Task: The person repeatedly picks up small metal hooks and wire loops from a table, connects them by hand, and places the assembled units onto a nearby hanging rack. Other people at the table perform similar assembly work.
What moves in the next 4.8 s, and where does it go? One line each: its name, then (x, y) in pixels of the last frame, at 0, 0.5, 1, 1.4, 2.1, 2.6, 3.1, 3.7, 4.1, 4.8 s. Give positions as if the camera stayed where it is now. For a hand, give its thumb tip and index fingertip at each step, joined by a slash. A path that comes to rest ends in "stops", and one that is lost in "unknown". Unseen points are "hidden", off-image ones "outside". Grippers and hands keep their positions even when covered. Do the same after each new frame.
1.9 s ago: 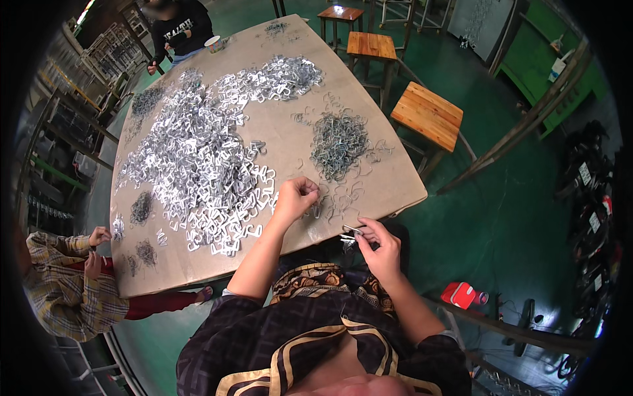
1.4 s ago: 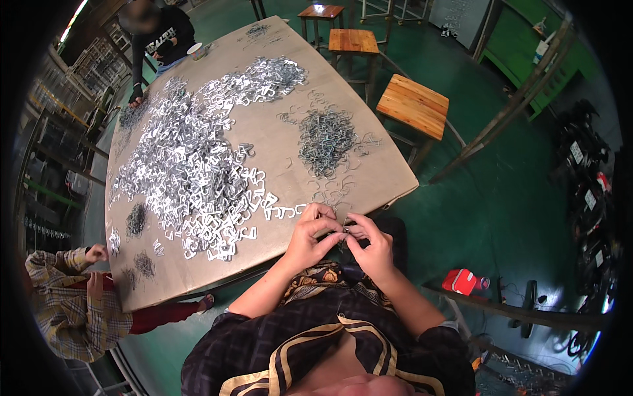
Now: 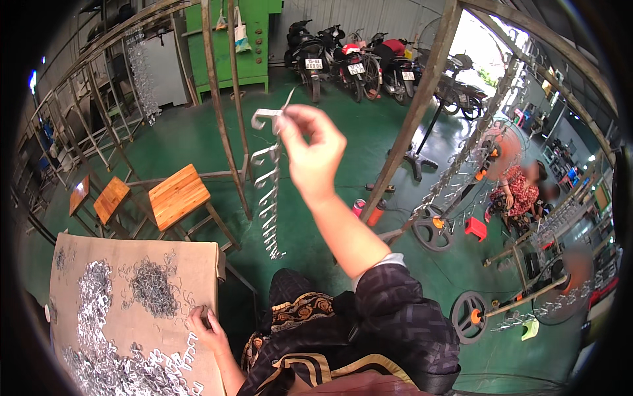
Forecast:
long chain of silver hooks: (268, 188) (409, 158) (482, 173) (490, 168) (486, 178) (497, 187) (483, 171) (484, 188) (488, 194) (477, 197)
right hand: (280, 120)/(285, 111) (469, 34)/(475, 30) (547, 67)/(551, 67) (559, 58)/(561, 59) (557, 58)/(559, 52) (563, 63)/(565, 63) (551, 187)/(545, 188) (420, 264)/(420, 244) (423, 256)/(423, 253) (434, 258)/(436, 253)

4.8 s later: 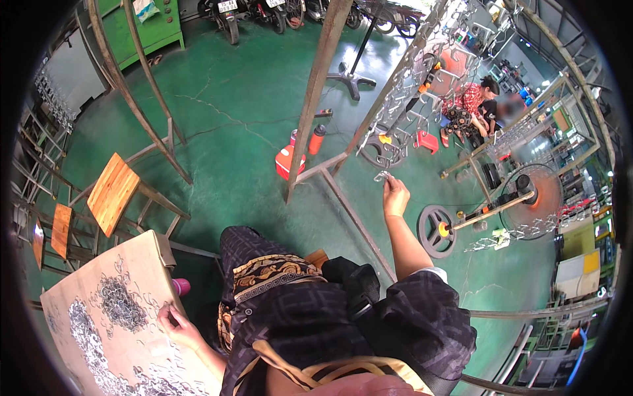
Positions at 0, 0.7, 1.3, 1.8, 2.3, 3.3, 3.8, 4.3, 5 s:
short chain of silver hooks: (383, 177) (256, 215) (197, 314) (195, 338) (194, 335) (184, 309) (185, 324) (189, 355) (199, 365)
flat silver hook: hidden hidden (171, 342) (171, 342) (174, 339) (176, 317) (178, 331) hidden hidden
flat silver hook: hidden hidden (176, 355) (176, 355) (176, 355) (176, 355) (176, 355) (176, 355) (172, 342)
thin wire loop: hidden hidden hidden hidden hidden (169, 311) (181, 332) (188, 356) hidden
left hand: (170, 308)/(168, 307) (186, 296)/(181, 294) (194, 316)/(191, 319) (198, 340)/(195, 342) (196, 337)/(193, 340) (170, 321)/(169, 322) (179, 334)/(176, 336) (197, 357)/(195, 362) (202, 363)/(199, 367)
right hand: (387, 181)/(388, 175) (260, 218)/(256, 214) (200, 311)/(195, 310) (181, 325)/(171, 322) (179, 329)/(174, 328) (184, 301)/(179, 301) (190, 319)/(174, 316) (186, 337)/(174, 338) (178, 337)/(171, 337)

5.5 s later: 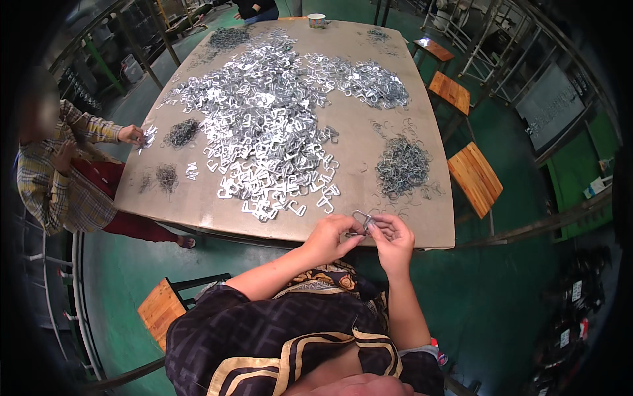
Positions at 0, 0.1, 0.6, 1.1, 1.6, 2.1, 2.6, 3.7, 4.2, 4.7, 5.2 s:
short chain of silver hooks: (351, 234) (357, 233) (399, 234) (411, 254) (402, 259) (390, 257) (386, 259) (365, 268) (374, 256) (379, 254) (389, 257)
flat silver hook: (363, 219) (364, 218) (405, 227) (419, 250) (410, 256) (395, 254) (389, 258) hidden hidden hidden hidden
flat silver hook: hidden hidden hidden hidden hidden hidden hidden (347, 187) (384, 216) (382, 245) (392, 252)
thin wire loop: hidden hidden hidden hidden hidden (375, 217) (383, 253) hidden hidden hidden hidden
left hand: (359, 240)/(359, 233) (360, 240)/(360, 232) (312, 166)/(294, 146) (353, 196)/(357, 178) (367, 208)/(363, 206) (371, 213)/(370, 211) (378, 255)/(378, 251) (368, 271)/(366, 266) (372, 259)/(371, 253) (377, 260)/(375, 255) (382, 218)/(381, 215)
right hand: (371, 225)/(374, 217) (372, 226)/(375, 219) (411, 236)/(416, 230) (421, 260)/(426, 254) (412, 265)/(416, 260) (397, 262)/(406, 252) (388, 263)/(399, 250) (339, 196)/(347, 186) (386, 224)/(387, 215) (389, 255)/(391, 245) (397, 261)/(400, 252)

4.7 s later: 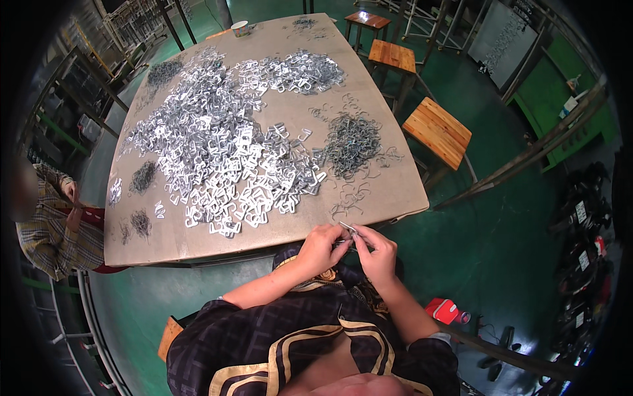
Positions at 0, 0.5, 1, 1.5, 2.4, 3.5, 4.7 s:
short chain of silver hooks: (347, 237) (359, 237) (362, 234) (350, 235) (334, 242) (358, 231) (366, 241)
flat silver hook: (347, 228) (361, 231) (367, 229) (356, 234) hidden hidden hidden
flat silver hook: hidden hidden hidden hidden (316, 173) (369, 222) (370, 236)
thin wire loop: hidden (353, 194) (355, 199) (355, 231) hidden hidden hidden
left hand: (348, 244)/(344, 239) (345, 199)/(344, 197) (350, 202)/(347, 197) (351, 239)/(349, 233) (338, 247)/(334, 244) (345, 201)/(344, 190) (349, 173)/(350, 170)
right hand: (357, 235)/(356, 225) (368, 239)/(369, 230) (371, 238)/(375, 225) (358, 240)/(364, 223) (314, 178)/(315, 171) (373, 229)/(372, 214) (373, 244)/(373, 232)

